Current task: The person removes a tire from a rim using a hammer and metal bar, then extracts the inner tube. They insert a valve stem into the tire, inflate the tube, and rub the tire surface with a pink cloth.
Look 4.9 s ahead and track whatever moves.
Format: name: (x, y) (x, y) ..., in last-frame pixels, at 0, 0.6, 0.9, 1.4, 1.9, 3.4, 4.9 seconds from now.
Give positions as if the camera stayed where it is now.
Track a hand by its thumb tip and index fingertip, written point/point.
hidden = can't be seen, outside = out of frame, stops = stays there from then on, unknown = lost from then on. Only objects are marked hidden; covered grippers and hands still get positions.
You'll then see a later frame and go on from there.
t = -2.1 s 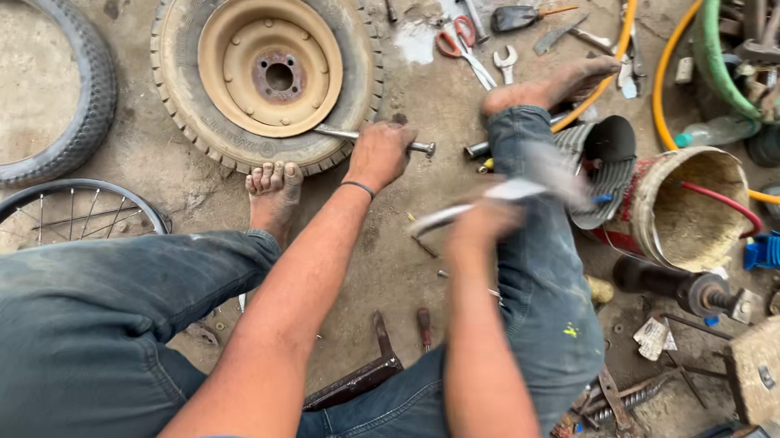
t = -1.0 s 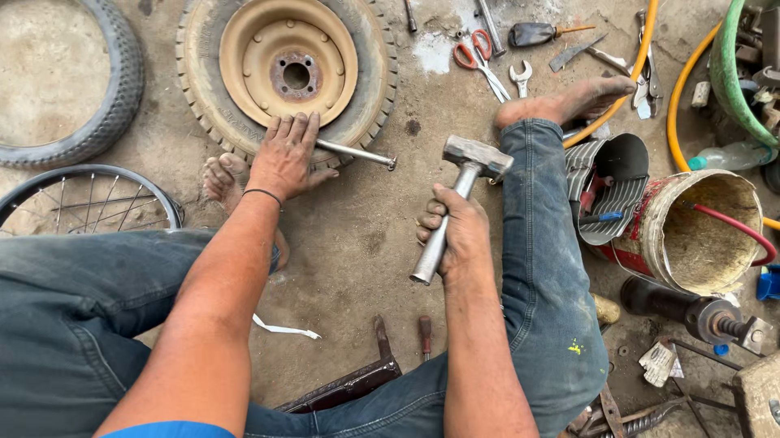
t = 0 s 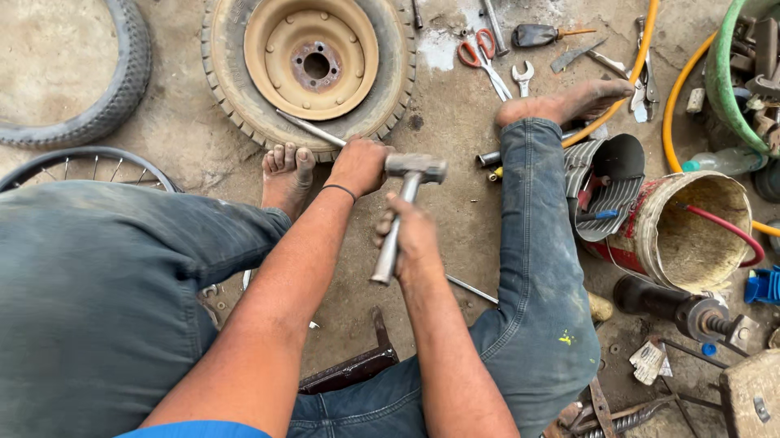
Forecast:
steel hammer: (406, 198) (489, 191) (493, 197) (436, 177) (447, 186) (430, 185) (430, 185)
metal pry bar: (323, 134) (328, 164) (368, 280) (341, 274) stops
small rubber tire: (308, 58) (308, 58) (308, 58) (302, 66) (344, 98) (442, 107) (333, 100)
rim half with hub plate: (311, 57) (311, 57) (311, 57) (305, 62) (381, 124) (116, 88) (116, 88)
white ring-shaped rim half: hidden hidden hidden hidden hidden (426, 119) (327, 88)
left hand: (384, 167)/(392, 164) (377, 199)/(368, 194) (416, 260)/(401, 247) (343, 174)/(359, 100) (354, 30)/(348, 38) (397, 84)/(392, 84) (281, 72)/(214, 43)
right hand: (397, 197)/(400, 204) (483, 173)/(482, 186) (487, 177)/(486, 190) (431, 175)/(426, 183) (441, 175)/(438, 173) (477, 148)/(525, 127) (359, 234)/(381, 237)

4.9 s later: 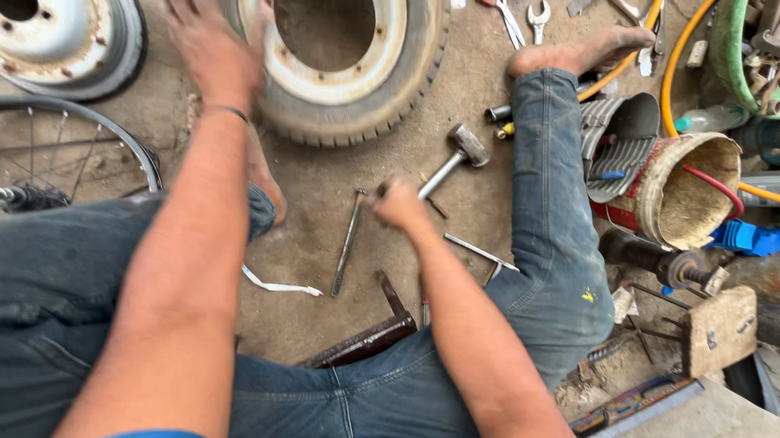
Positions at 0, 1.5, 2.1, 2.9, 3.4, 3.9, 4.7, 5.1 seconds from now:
metal pry bar: (347, 243) (388, 108) (397, 146) (386, 147) (419, 126) (415, 128) (409, 131) (358, 131)
small rubber tire: (331, 43) (320, 26) (317, 44) (317, 27) (316, 19) (318, 27) (315, 23) (318, 33)
left hand: (267, 3)/outside (368, 130)/(338, 95) (362, 137)/(336, 96) (359, 117)/(323, 90) (372, 94)/(331, 80) (356, 135)/(321, 92) (370, 98)/(332, 79) (337, 133)/(321, 91)
right hand: (359, 197)/(380, 199) (404, 136)/(406, 130) (399, 180)/(411, 188) (382, 186)/(393, 197) (420, 161)/(429, 146) (366, 115)/(402, 121) (411, 167)/(425, 152) (347, 150)/(376, 153)

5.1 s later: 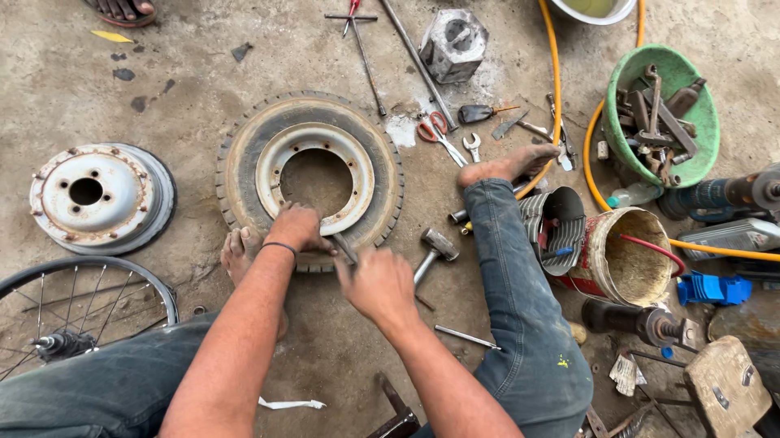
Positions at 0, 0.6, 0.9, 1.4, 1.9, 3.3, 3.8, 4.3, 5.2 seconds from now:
metal pry bar: (346, 251) (366, 262) (408, 217) (408, 213) (372, 336) (365, 350) stops
small rubber tire: (311, 180) (308, 177) (305, 179) (315, 179) (315, 179) hidden (361, 235) (372, 232) (367, 230)
white ring-shaped rim half: (314, 179) (311, 177) (310, 181) (346, 221) (111, 154) (139, 188) stops
left hand: (331, 253)/(316, 220) (333, 256)/(317, 221) (366, 236)/(334, 220) (363, 232)/(346, 228) (226, 167)/(185, 159) unknown
right hand: (340, 266)/(364, 265) (381, 290)/(392, 282) (412, 247)/(422, 236) (405, 244)/(413, 238) (355, 291)/(363, 292) (370, 243)/(363, 247) (419, 216)/(368, 210) (396, 229)/(345, 220) (386, 235)/(341, 220)

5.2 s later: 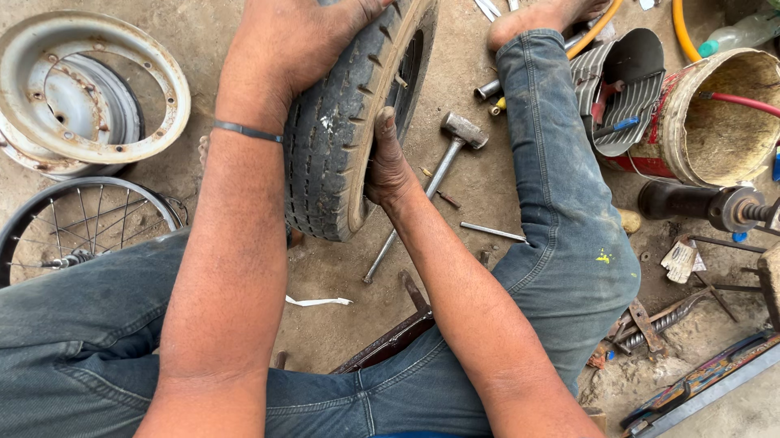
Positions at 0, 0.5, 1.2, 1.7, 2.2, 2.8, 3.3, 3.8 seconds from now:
small rubber tire: (360, 112) (375, 117) (447, 134) (381, 70) (345, 54) (334, 57) (334, 52) (357, 54)
inner tube with blue stripe: hidden hidden hidden (397, 118) (352, 105) (318, 100) (342, 170) (545, 387)
left hand: (376, 2)/outside (399, 19)/(381, 5) (491, 51)/outside (435, 15)/outside (354, 36)/outside (279, 19)/outside outside outside
right hand: (386, 117)/(338, 105) (359, 100)/(344, 93) (380, 110)/(378, 114) (403, 122)/(410, 134) (396, 163)/(417, 168) (303, 43)/(316, 18) (416, 159)/(378, 138) (637, 371)/(563, 311)

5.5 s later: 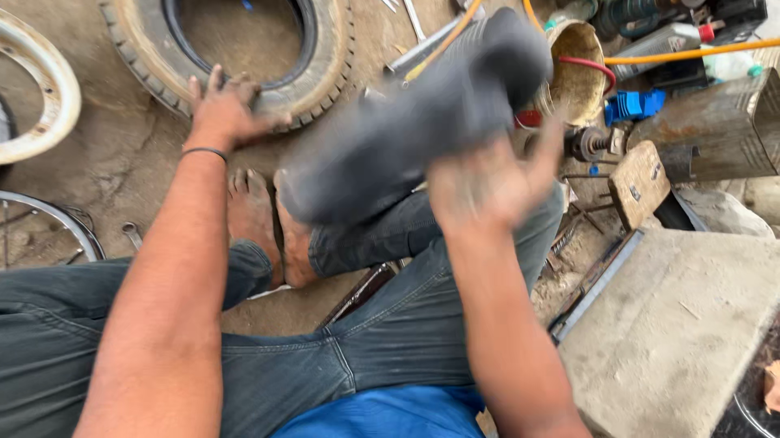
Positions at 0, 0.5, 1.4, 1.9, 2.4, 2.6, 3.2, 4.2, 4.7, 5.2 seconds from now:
steel hammer: (375, 117) (375, 117) (375, 117) (375, 117) (396, 124) (406, 142) (380, 156) stops
small rubber tire: (232, 30) (229, 39) (221, 57) stops
inner tube with blue stripe: (414, 122) (276, 48) (246, 57) (261, 67) (245, 75) (230, 80) (237, 61) (232, 60) (201, 88) (211, 82)
small metal valve piece: hidden hidden (398, 197) (381, 186) (388, 166) (391, 157) (398, 134) (337, 124) (283, 115) (256, 134)
left hand: (284, 119)/(260, 79) (217, 78)/(203, 74) (233, 123)/(232, 102) (295, 69)/(266, 57) (278, 108)/(240, 99) (263, 141)/(223, 124) (275, 137)/(256, 106) (262, 100)/(256, 96) (215, 132)/(205, 124) (243, 148)/(240, 126)
right hand: (561, 103)/(486, 80) (295, 220)/(289, 188) (394, 201)/(401, 194) (378, 190)/(384, 183) (377, 183)/(385, 180) (400, 202)/(409, 197) (395, 142)/(401, 134) (643, 53)/(652, 37) (265, 113)/(260, 101) (254, 137)/(248, 131)

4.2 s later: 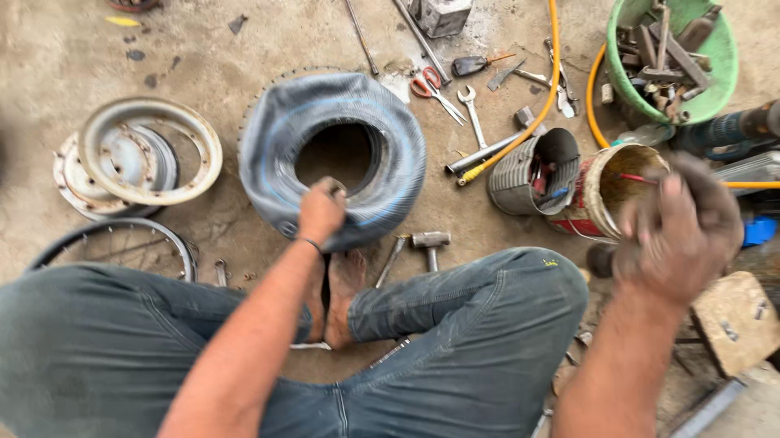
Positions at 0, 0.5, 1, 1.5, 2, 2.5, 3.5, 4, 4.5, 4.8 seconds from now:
inner tube with blue stripe: (331, 158) (304, 176) (312, 172) (315, 172) (317, 176) (317, 179) (329, 179) (321, 179) stops
small metal valve piece: (397, 211) (354, 200) (334, 211) (334, 215) (336, 215) hidden hidden (330, 176) (330, 213) (329, 215)
left hand: (346, 187)/(343, 184) (305, 206)/(300, 200) (321, 220)/(324, 204) (325, 225)/(330, 205) (326, 228)/(330, 216) (330, 235)/(325, 234) (330, 247)/(331, 240) (331, 234)/(329, 225) (319, 229)/(323, 217) (321, 232)/(325, 219)
right hand: (654, 188)/(661, 176) (342, 197)/(339, 189) (332, 213)/(329, 208) (336, 221)/(337, 216) (342, 210)/(342, 203) (337, 199)/(333, 175) (338, 167)/(336, 160) (330, 177)/(327, 167) (338, 206)/(337, 200) (337, 208)/(336, 204)

